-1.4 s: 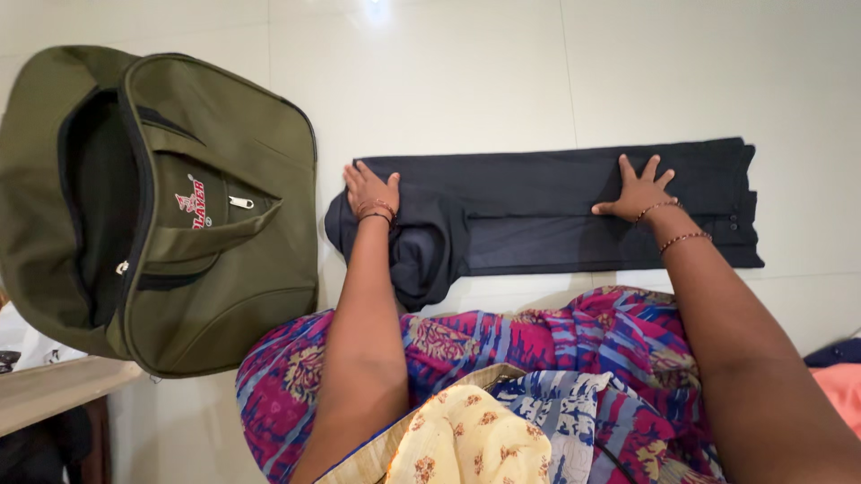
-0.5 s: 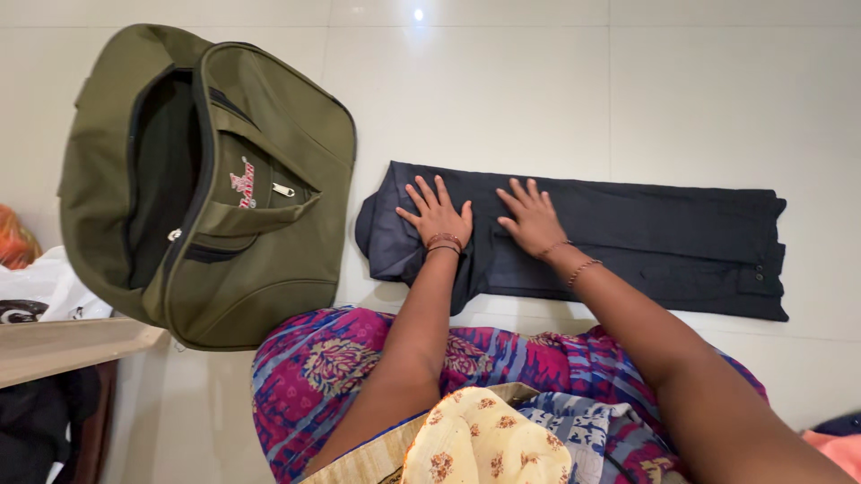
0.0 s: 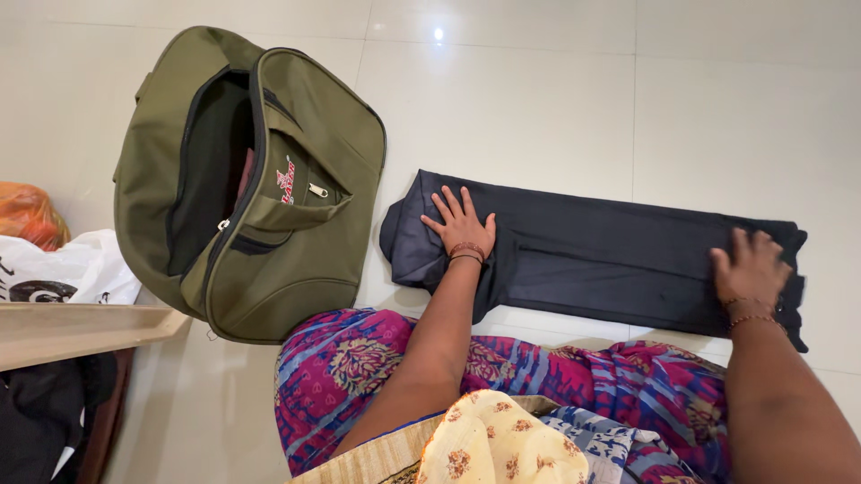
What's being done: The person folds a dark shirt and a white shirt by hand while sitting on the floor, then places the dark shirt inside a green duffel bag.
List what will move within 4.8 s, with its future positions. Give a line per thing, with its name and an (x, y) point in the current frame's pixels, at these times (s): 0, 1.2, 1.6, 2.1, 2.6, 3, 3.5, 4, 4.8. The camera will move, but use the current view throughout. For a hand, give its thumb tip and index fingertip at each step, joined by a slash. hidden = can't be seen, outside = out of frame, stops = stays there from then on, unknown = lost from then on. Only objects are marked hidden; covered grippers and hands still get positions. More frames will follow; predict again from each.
right hand: (702, 251)/(723, 225) (597, 237)/(603, 206) (603, 244)/(606, 214) (600, 246)/(604, 216) (546, 230)/(553, 199) (533, 227)/(540, 192) (725, 221)/(759, 200) (560, 236)/(572, 200) (611, 222)/(639, 192)

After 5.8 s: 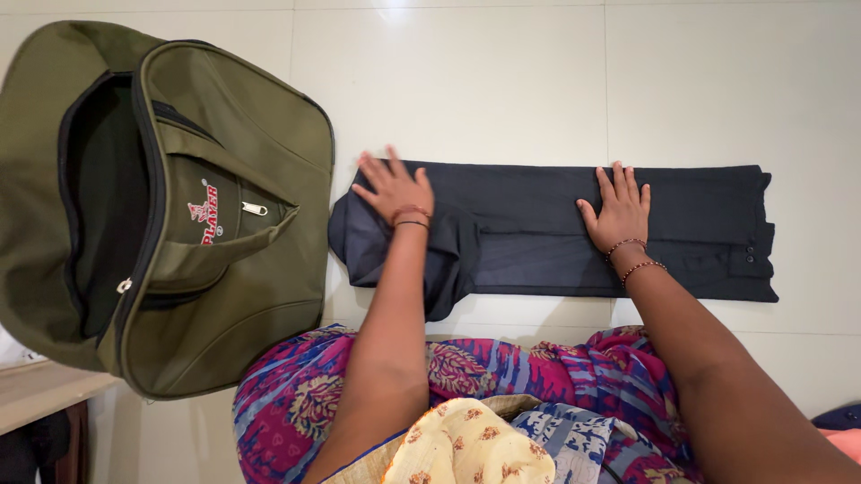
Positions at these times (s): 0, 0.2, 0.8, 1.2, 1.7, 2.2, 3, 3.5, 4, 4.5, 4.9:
dark long-sleeved shirt: (553, 230) (553, 230) (553, 230) (553, 230) (553, 230) (553, 230) (553, 230) (553, 230) (553, 230) (570, 238) (571, 221)
left hand: (420, 169)/(386, 145) (459, 182)/(426, 156) (459, 189)/(426, 162) (461, 189)/(428, 161) unknown
right hand: (580, 200)/(601, 168) (580, 200)/(600, 168) (506, 214)/(519, 173) (688, 192)/(730, 165) (529, 217)/(542, 172) (654, 196)/(692, 167) (607, 220)/(614, 189) (603, 240)/(615, 212) (503, 319)/(496, 305) (464, 333)/(454, 303) (573, 235)/(572, 209)

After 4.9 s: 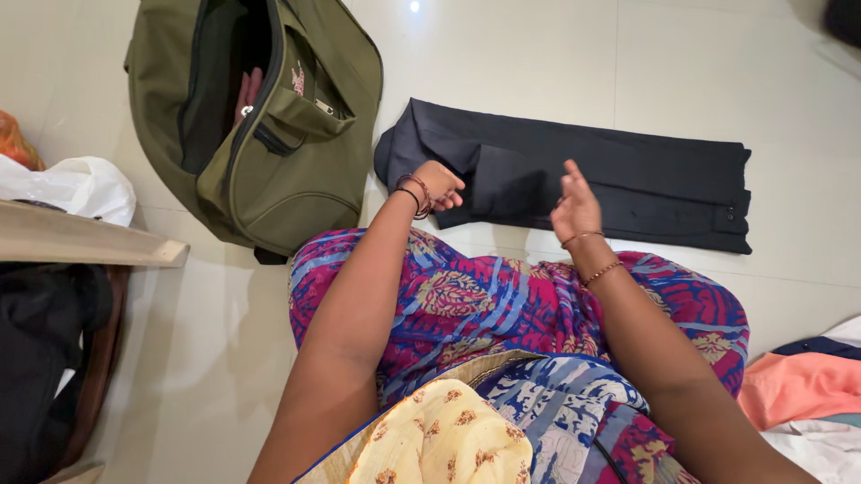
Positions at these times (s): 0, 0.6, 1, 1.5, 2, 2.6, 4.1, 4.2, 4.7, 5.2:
dark long-sleeved shirt: (562, 179) (559, 175) (548, 170) (544, 177) (545, 173) (532, 184) stops
left hand: (458, 184)/(463, 189) (428, 176)/(443, 147) (413, 180)/(425, 148) (416, 172)/(422, 151) (417, 173)/(423, 151) (416, 169)/(411, 152) (505, 198)/(504, 196) (502, 191)/(501, 192) (487, 200)/(492, 196) (404, 138)/(403, 126)
right hand: (565, 183)/(564, 166) (553, 197)/(556, 148) (563, 203)/(554, 187) (580, 168)/(581, 165) (588, 188)/(584, 180) (672, 185)/(679, 182) (686, 167)/(693, 159) (688, 164)/(696, 155) (677, 187)/(685, 180) (677, 193)/(679, 182)

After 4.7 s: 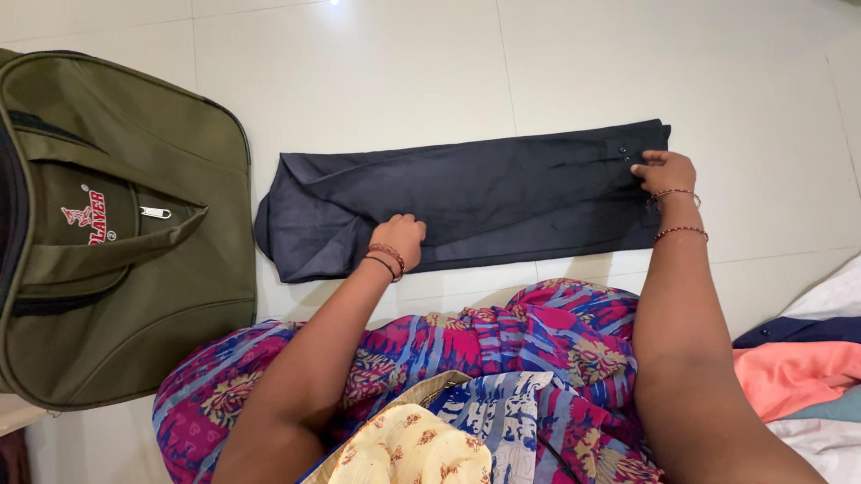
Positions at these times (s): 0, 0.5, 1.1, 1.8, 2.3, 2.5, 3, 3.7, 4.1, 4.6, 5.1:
left hand: (413, 242)/(419, 235) (310, 188)/(306, 175) (309, 160)/(308, 160) (313, 155)/(308, 156) (311, 154)/(306, 156) (311, 154)/(306, 154) (427, 185)/(418, 163) (360, 164)/(325, 139) (339, 146)/(301, 132) (417, 174)/(399, 142) (417, 176)/(400, 143)
right hand: (634, 171)/(643, 160) (635, 179)/(636, 164) (644, 181)/(648, 177) (645, 170)/(656, 170) (649, 172)/(658, 151) (647, 177)/(662, 157) (577, 181)/(578, 166) (573, 179)/(575, 165) (578, 166)/(579, 159) (474, 192)/(472, 159) (566, 148)/(597, 118)

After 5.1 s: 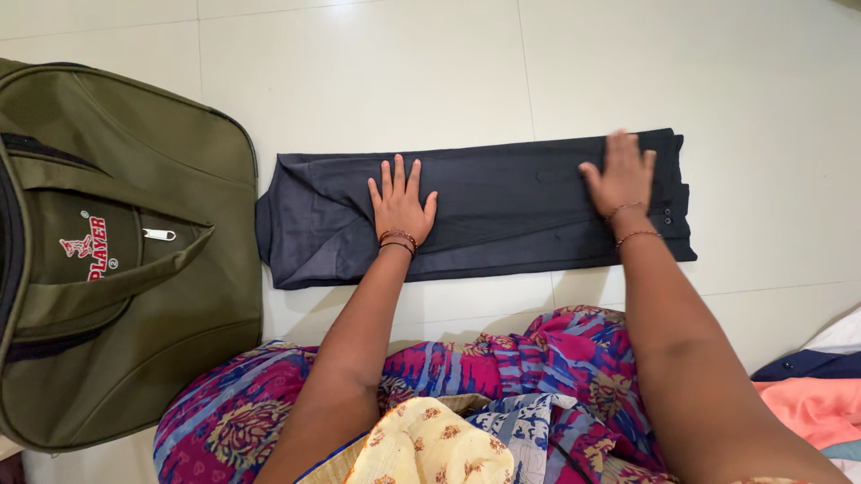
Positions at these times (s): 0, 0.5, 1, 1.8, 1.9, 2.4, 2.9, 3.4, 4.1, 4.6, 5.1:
left hand: (433, 194)/(415, 160) (431, 194)/(410, 164) (349, 164)/(315, 142) (458, 205)/(450, 170) (457, 204)/(450, 170) (457, 205)/(450, 171) (457, 207)/(449, 172) (456, 208)/(448, 174) (450, 214)/(444, 181) stops
right hand: (583, 164)/(615, 134) (517, 189)/(534, 151) (519, 188)/(534, 151) (591, 169)/(610, 135) (606, 164)/(627, 134) (471, 215)/(476, 173) (602, 168)/(627, 136) (496, 210)/(494, 173) (623, 181)/(641, 158) (638, 176)/(660, 178) (640, 185)/(648, 185)

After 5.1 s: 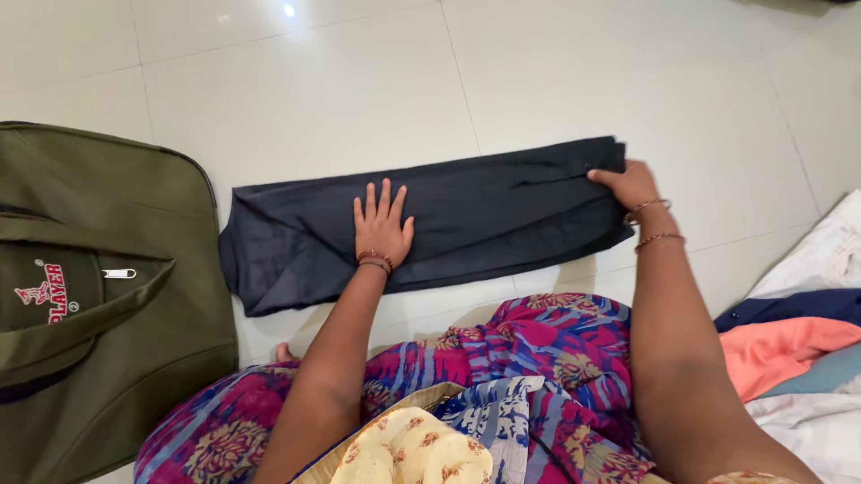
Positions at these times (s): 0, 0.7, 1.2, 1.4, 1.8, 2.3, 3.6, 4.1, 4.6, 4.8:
dark long-sleeved shirt: (430, 225) (404, 217) (407, 219) (394, 211) stops
left hand: (411, 219)/(402, 187) (450, 182)/(479, 180) (471, 204)/(474, 189) (456, 205)/(450, 185) (487, 217)/(480, 179) (482, 223)/(473, 184) (483, 209)/(473, 171) stops
right hand: (591, 176)/(599, 175) (504, 167)/(503, 167) (550, 175)/(549, 170) (524, 224)/(513, 206) (524, 232)/(510, 220) (458, 200)/(460, 161) (484, 212)/(483, 173) (502, 180)/(511, 143) (481, 200)/(483, 160) (501, 169)/(514, 132)

